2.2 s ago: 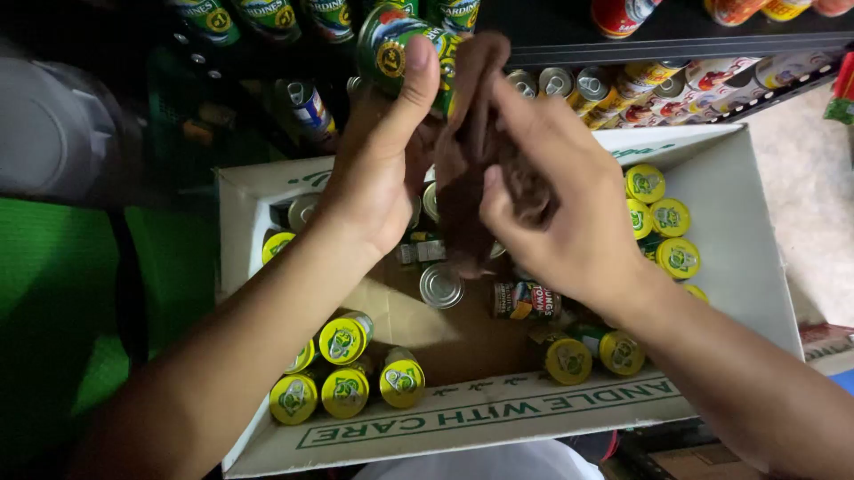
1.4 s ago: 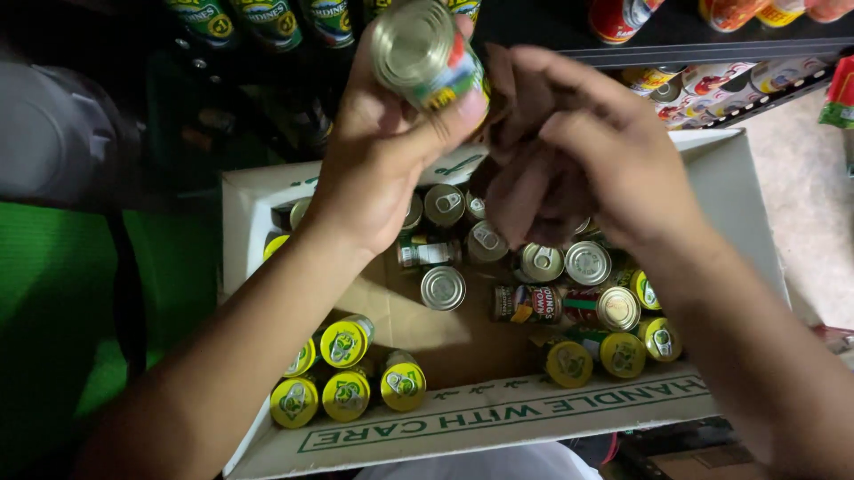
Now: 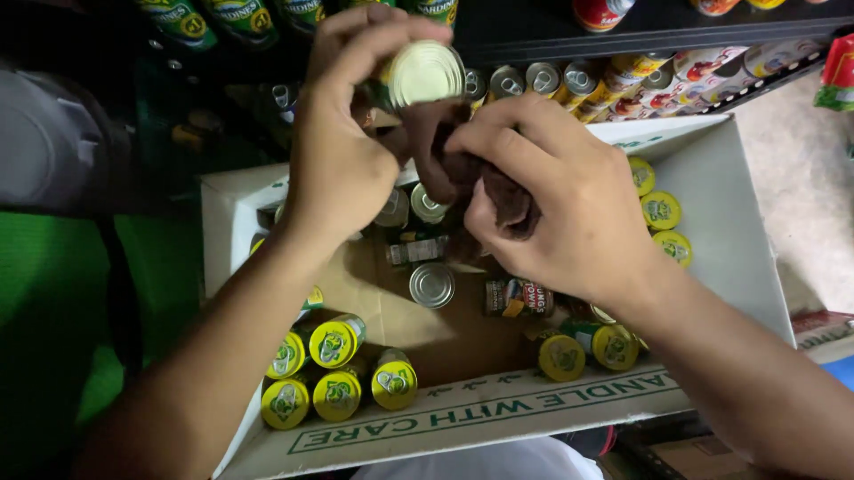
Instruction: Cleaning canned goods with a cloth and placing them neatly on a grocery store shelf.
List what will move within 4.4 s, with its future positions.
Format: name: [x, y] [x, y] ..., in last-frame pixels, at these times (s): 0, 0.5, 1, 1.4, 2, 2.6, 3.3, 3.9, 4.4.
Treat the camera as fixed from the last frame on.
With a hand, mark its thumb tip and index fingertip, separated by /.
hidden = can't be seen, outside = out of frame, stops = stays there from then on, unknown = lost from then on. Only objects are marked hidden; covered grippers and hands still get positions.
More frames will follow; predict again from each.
green Mega sardines can with yellow lid: [416, 77] [434, 58] [466, 67] [484, 72] outside outside outside outside hidden
brown cloth: [460, 160] [421, 227] [441, 226] [441, 226] [441, 226] [441, 226] [441, 226] [381, 214] [431, 219]
left hand: [444, 117]/[439, 44] [447, 116]/[383, 51] [466, 121]/[417, 68] [491, 123]/[445, 74] [487, 54]/outside [464, 123]/[468, 84] [463, 129]/[465, 91] [415, 83]/[451, 77] [387, 144]/[421, 160]
right hand: [483, 193]/[456, 145] [446, 206]/[445, 171] [465, 160]/[476, 84] [478, 145]/[497, 83] outside outside outside [414, 218]/[416, 195] [511, 239]/[480, 191]

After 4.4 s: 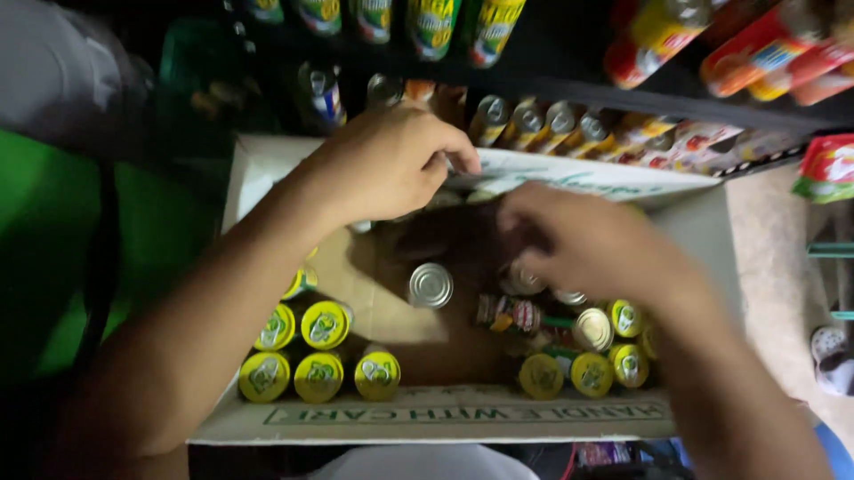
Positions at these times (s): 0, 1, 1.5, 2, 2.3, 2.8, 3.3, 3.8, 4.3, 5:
brown cloth: [467, 237] [535, 174] [499, 163] [537, 181] [577, 188] [573, 209] [563, 212] [570, 199] [587, 211] [598, 136]
left hand: [437, 161]/[463, 181] [328, 139]/[334, 150] [224, 89]/[237, 108] [349, 64]/[348, 64] [520, 145]/[522, 138] [506, 158]/[512, 159] [519, 135]/[521, 147] [535, 136]/[544, 123] [554, 164]/[567, 151] [275, 36]/outside
right hand: [532, 269]/[509, 219] [593, 238]/[585, 217] [646, 283]/[645, 229] [589, 173]/[564, 192] [568, 182]/[566, 195] [580, 208]/[554, 194] [534, 208]/[533, 149] [565, 181]/[568, 164] [560, 186]/[586, 158] [658, 293]/[661, 284]

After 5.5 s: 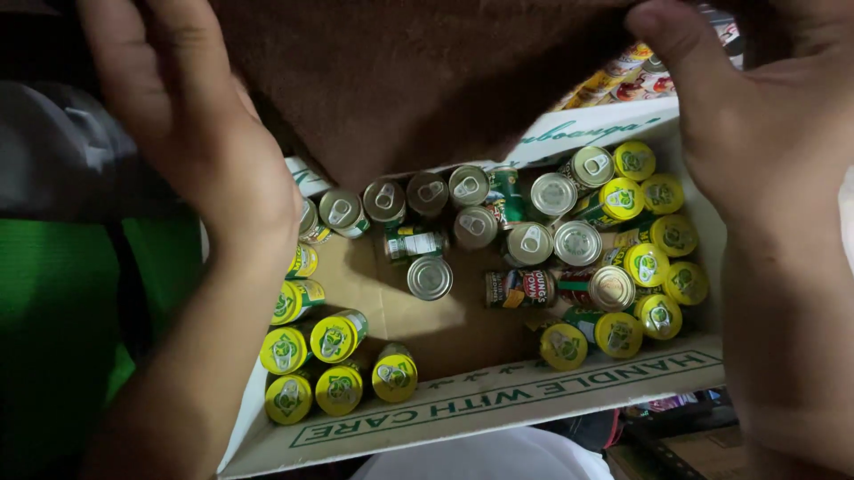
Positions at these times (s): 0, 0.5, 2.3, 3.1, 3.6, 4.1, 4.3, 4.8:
brown cloth: [427, 73] [484, 108] [618, 92] [627, 89] [606, 73] [546, 62] [527, 79] [484, 123]
left hand: [171, 9]/outside [442, 65]/[455, 18] [467, 127]/[448, 107] [483, 160]/[459, 149] [439, 79]/[439, 44] [305, 5]/outside [403, 36]/[423, 11] [473, 87]/[491, 62]
right hand: [652, 6]/outside [569, 76]/[585, 7] unknown

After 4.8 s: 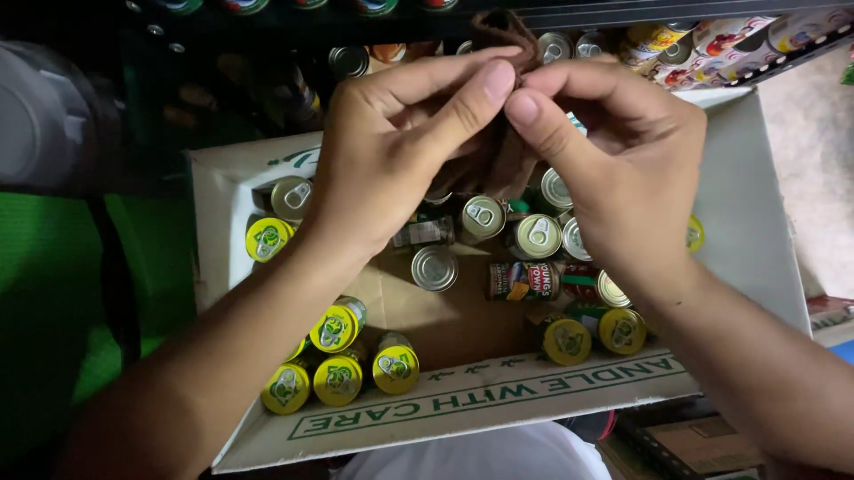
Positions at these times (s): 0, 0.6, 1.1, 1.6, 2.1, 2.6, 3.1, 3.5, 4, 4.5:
brown cloth: [500, 127] [511, 133] [495, 79] [542, 114] [388, 99] [525, 66] [516, 108] [505, 125] [514, 122] [529, 122]
left hand: [497, 90]/[512, 65] [501, 92]/[528, 76] [365, 10]/outside [563, 182]/[555, 135] outside [354, 34]/[386, 23] [458, 79]/[454, 35] [494, 109]/[490, 55] [501, 117]/[518, 57] [471, 135]/[505, 49]
right hand: [520, 107]/[523, 92] [564, 127]/[563, 70] [605, 86]/[676, 48] [605, 73]/outside [514, 173]/[477, 111] outside [576, 60]/[591, 45] [527, 106]/[533, 79] [556, 76]/[542, 86] [528, 128]/[532, 73]

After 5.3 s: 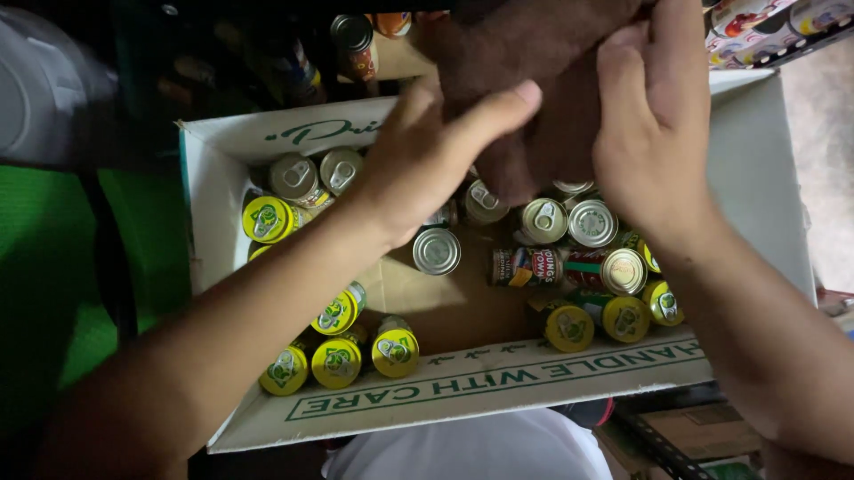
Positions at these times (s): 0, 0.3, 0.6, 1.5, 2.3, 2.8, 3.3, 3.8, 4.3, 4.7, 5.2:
brown cloth: [540, 87] [523, 119] [485, 115] [420, 197] [562, 61] [420, 110] [454, 60] [476, 62] [472, 53] [449, 53] [414, 82]
yellow and green Mega sardines can: [272, 219] [272, 219] [272, 219] hidden [509, 49] [355, 3] [396, 59] [443, 103] [426, 91] [405, 75] [392, 58]
left hand: [522, 103]/[545, 94] [506, 102]/[519, 75] [425, 124]/[435, 38] [266, 155]/[260, 146] [473, 20]/outside outside [379, 27]/[471, 24] [407, 63]/[490, 66] [398, 50]/[480, 48] [381, 20]/[477, 12] outside
right hand: [622, 40]/outside [593, 28]/[522, 11] [503, 128]/[470, 88] [424, 198]/[408, 176] [566, 31]/[514, 22] [421, 185]/[435, 49] [445, 135]/outside [460, 143]/outside [479, 144]/outside [480, 138]/outside [442, 156]/[415, 12]

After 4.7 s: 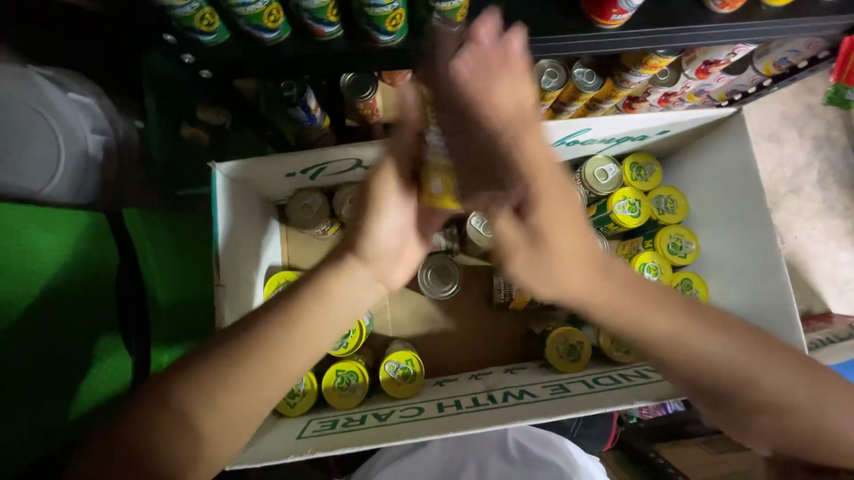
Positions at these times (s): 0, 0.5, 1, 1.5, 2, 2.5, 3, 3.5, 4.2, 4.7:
brown cloth: [464, 120] [434, 144] [432, 170] [423, 139] [464, 139] [468, 138] [427, 173] [450, 179] [469, 163] [495, 148]
yellow and green Mega sardines can: [438, 153] [426, 140] [415, 127] [403, 113] [424, 129] [422, 134] [388, 74] [383, 85] [386, 80] [373, 62]
left hand: [407, 96]/[487, 84] [387, 69]/[464, 75] [365, 98]/[463, 91] [376, 85]/[449, 82] [402, 97]/[452, 89] [399, 95]/[459, 80] [330, 75]/[421, 88] [393, 90]/[424, 83] [393, 90]/[420, 71] [407, 110]/[369, 27]
right hand: [492, 189]/[466, 64] [458, 205]/[437, 92] [433, 233]/[434, 120] [461, 192]/[435, 85] [461, 210]/[471, 80] [468, 200]/[460, 79] [433, 197]/[396, 149] [484, 215]/[425, 147] [492, 186]/[448, 113] [505, 165]/[487, 88]

